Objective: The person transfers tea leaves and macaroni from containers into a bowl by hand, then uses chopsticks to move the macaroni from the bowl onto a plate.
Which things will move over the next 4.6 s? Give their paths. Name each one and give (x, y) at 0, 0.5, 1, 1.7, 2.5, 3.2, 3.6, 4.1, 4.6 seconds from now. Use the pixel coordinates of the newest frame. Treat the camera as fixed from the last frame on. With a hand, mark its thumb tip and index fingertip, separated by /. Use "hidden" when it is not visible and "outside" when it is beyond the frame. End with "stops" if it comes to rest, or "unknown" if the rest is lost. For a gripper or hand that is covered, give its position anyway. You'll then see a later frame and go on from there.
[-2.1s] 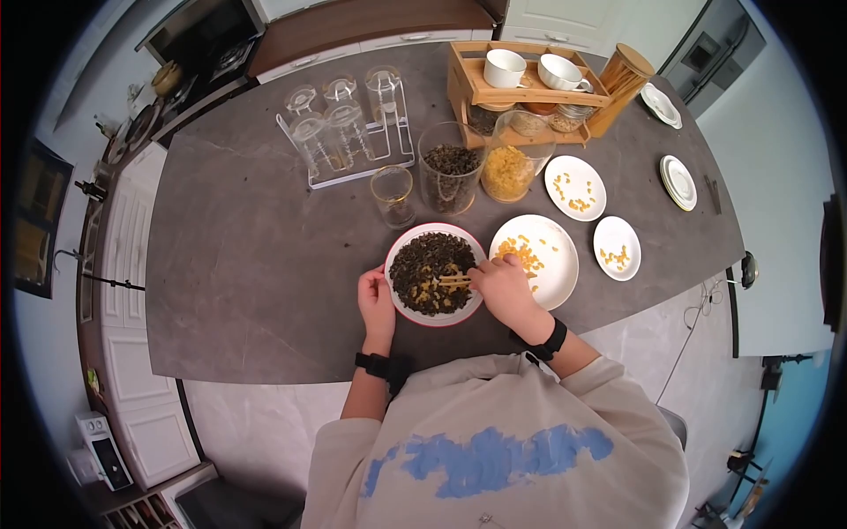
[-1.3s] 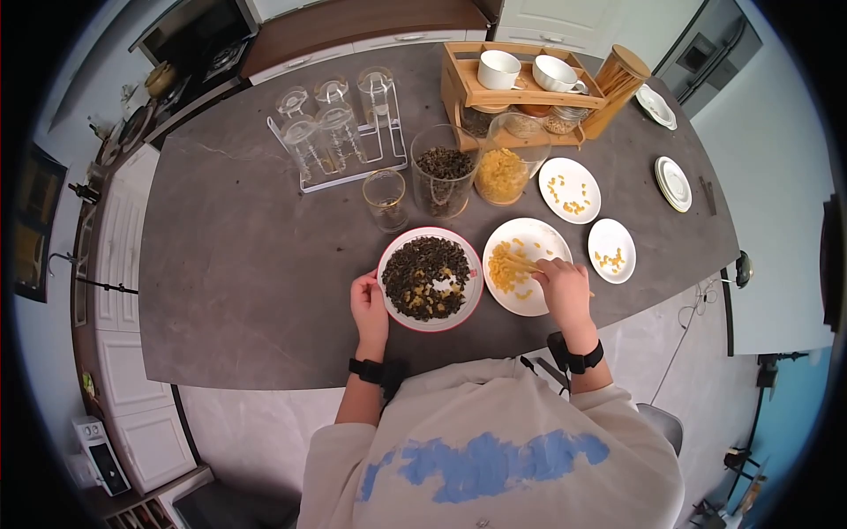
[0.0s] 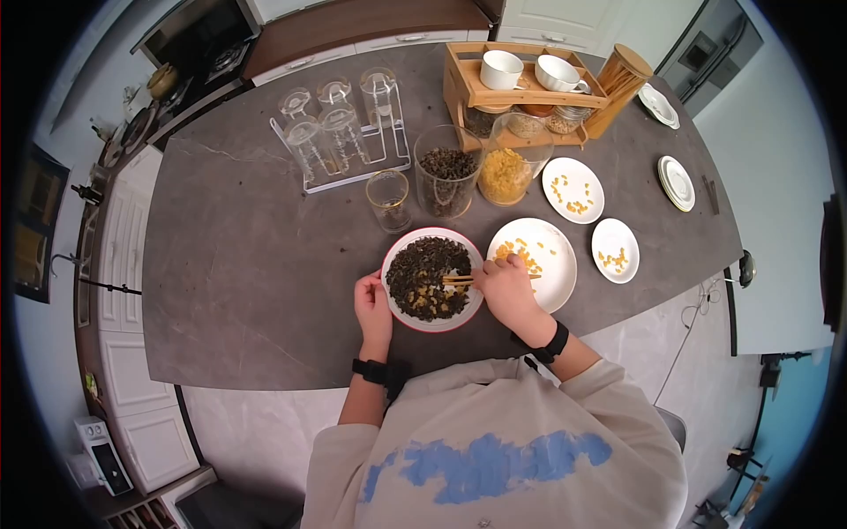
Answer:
pair of wooden chopsticks: (464, 280) (479, 274) (522, 265) (465, 280) (517, 271) (476, 285) (469, 285) (475, 276) (463, 284)
right hand: (484, 282)/(483, 280) (497, 281)/(497, 274) (532, 275)/(534, 265) (483, 284)/(485, 284) (527, 282)/(530, 271) (494, 290)/(492, 281) (488, 281)/(490, 280) (492, 281)/(488, 274) (483, 287)/(483, 283)

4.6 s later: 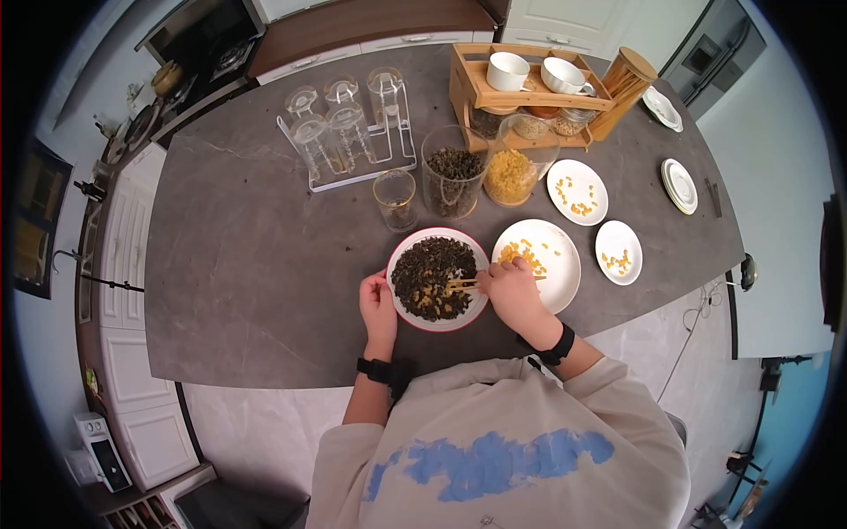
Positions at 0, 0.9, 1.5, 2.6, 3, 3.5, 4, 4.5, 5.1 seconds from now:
pair of wooden chopsticks: (468, 284) (508, 272) (482, 281) (533, 264) (476, 289) (464, 287) (463, 289) (532, 266) (466, 293)
right hand: (488, 287)/(488, 283) (523, 280)/(523, 274) (496, 287)/(499, 282) (544, 275)/(547, 265) (493, 295)/(491, 283) (480, 292)/(483, 286) (481, 291)/(483, 287) (541, 275)/(545, 267) (483, 297)/(480, 286)

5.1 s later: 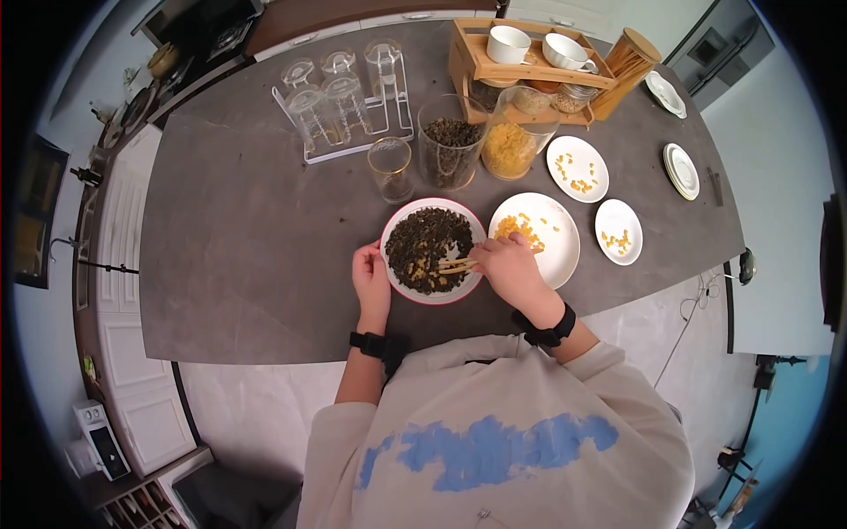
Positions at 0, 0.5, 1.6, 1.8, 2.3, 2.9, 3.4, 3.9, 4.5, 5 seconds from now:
pair of wooden chopsticks: (462, 264) (469, 263) (457, 276) (462, 273) (465, 271) (523, 244) (471, 264) (450, 270) (511, 244) (493, 247)
right hand: (479, 269)/(476, 258) (486, 268)/(483, 259) (473, 281)/(476, 278) (479, 279)/(480, 274) (481, 276)/(481, 270) (531, 256)/(535, 249) (487, 272)/(487, 260) (467, 276)/(466, 267) (521, 256)/(525, 248) (506, 258)/(508, 248)

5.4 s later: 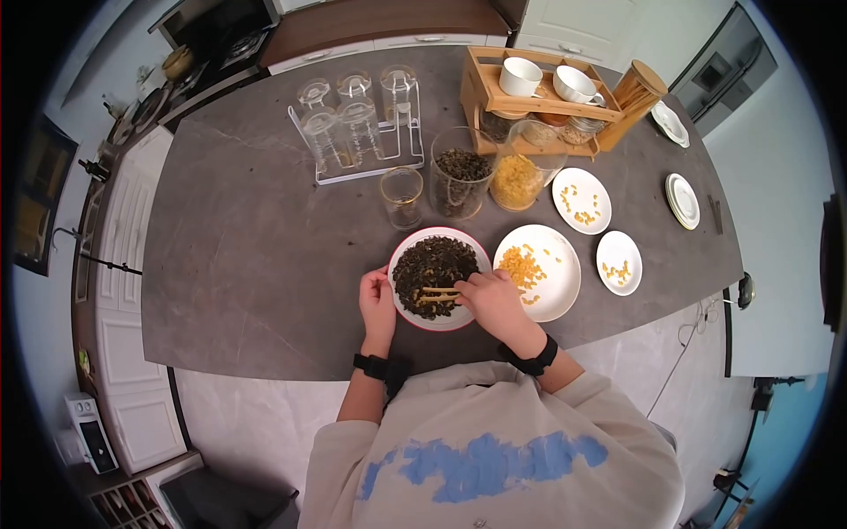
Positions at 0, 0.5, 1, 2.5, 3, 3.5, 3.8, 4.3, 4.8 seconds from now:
pair of wooden chopsticks: (446, 294) (463, 284) (448, 290) (445, 296) (443, 296) (469, 287) (525, 275) (537, 274) (497, 277)
right hand: (461, 302)/(460, 288) (476, 291)/(479, 284) (464, 298)/(462, 285) (461, 298)/(462, 292) (462, 296)/(461, 295) (484, 292)/(483, 281) (534, 284)/(535, 271) (547, 284)/(550, 272) (509, 286)/(511, 277)

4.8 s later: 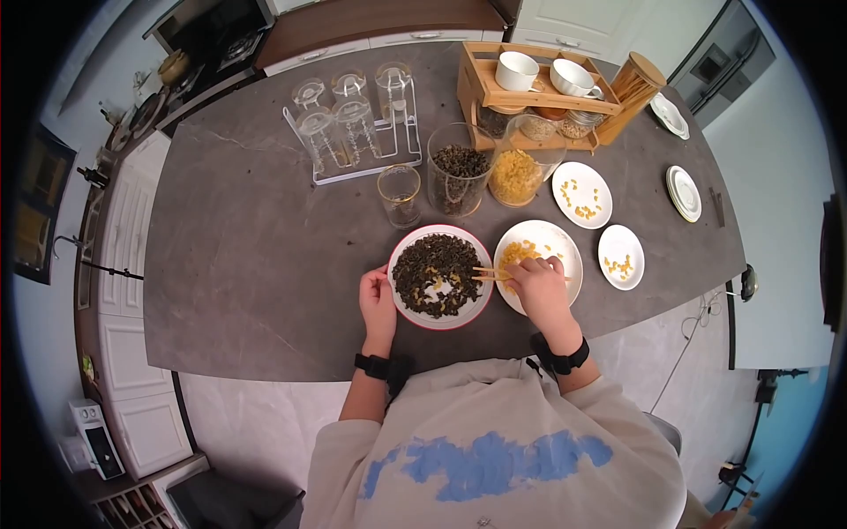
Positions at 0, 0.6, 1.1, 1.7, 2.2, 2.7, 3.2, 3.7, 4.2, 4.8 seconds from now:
pair of wooden chopsticks: (498, 274) (471, 285) (481, 283) (488, 280) (476, 290) (496, 280) (528, 267) (455, 277) (467, 275) (457, 278)
right hand: (510, 283)/(512, 274) (491, 286)/(488, 281) (495, 282)/(497, 278) (506, 285)/(504, 279) (494, 285)/(491, 280) (514, 285)/(514, 280) (541, 279)/(543, 266) (470, 285)/(470, 273) (481, 280)/(481, 272) (471, 285)/(471, 275)

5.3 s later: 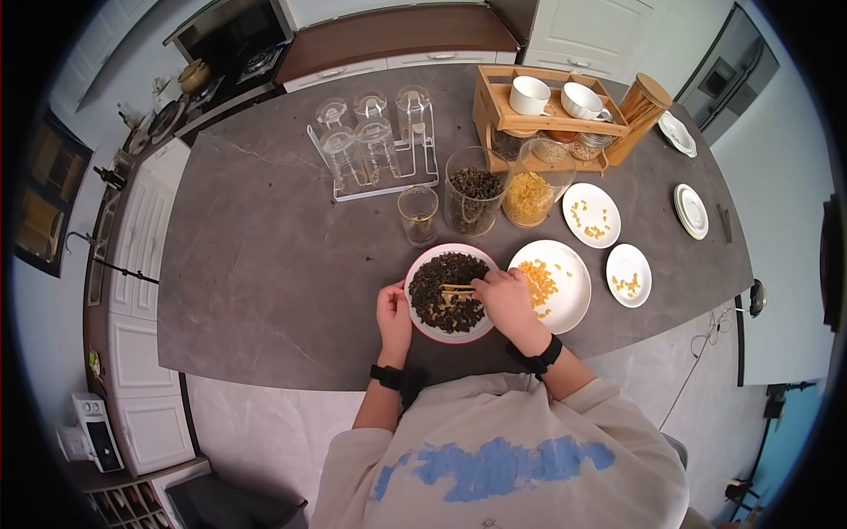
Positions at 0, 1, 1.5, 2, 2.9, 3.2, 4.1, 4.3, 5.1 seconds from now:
pair of wooden chopsticks: (464, 290) (535, 284) (540, 289) (482, 297) (544, 284) (534, 287) (461, 300) stops
right hand: (477, 295)/(477, 287) (549, 293)/(552, 286) (548, 300)/(551, 290) (491, 305)/(496, 300) (554, 297)/(557, 289) (542, 298)/(545, 290) (477, 300)/(480, 295) stops

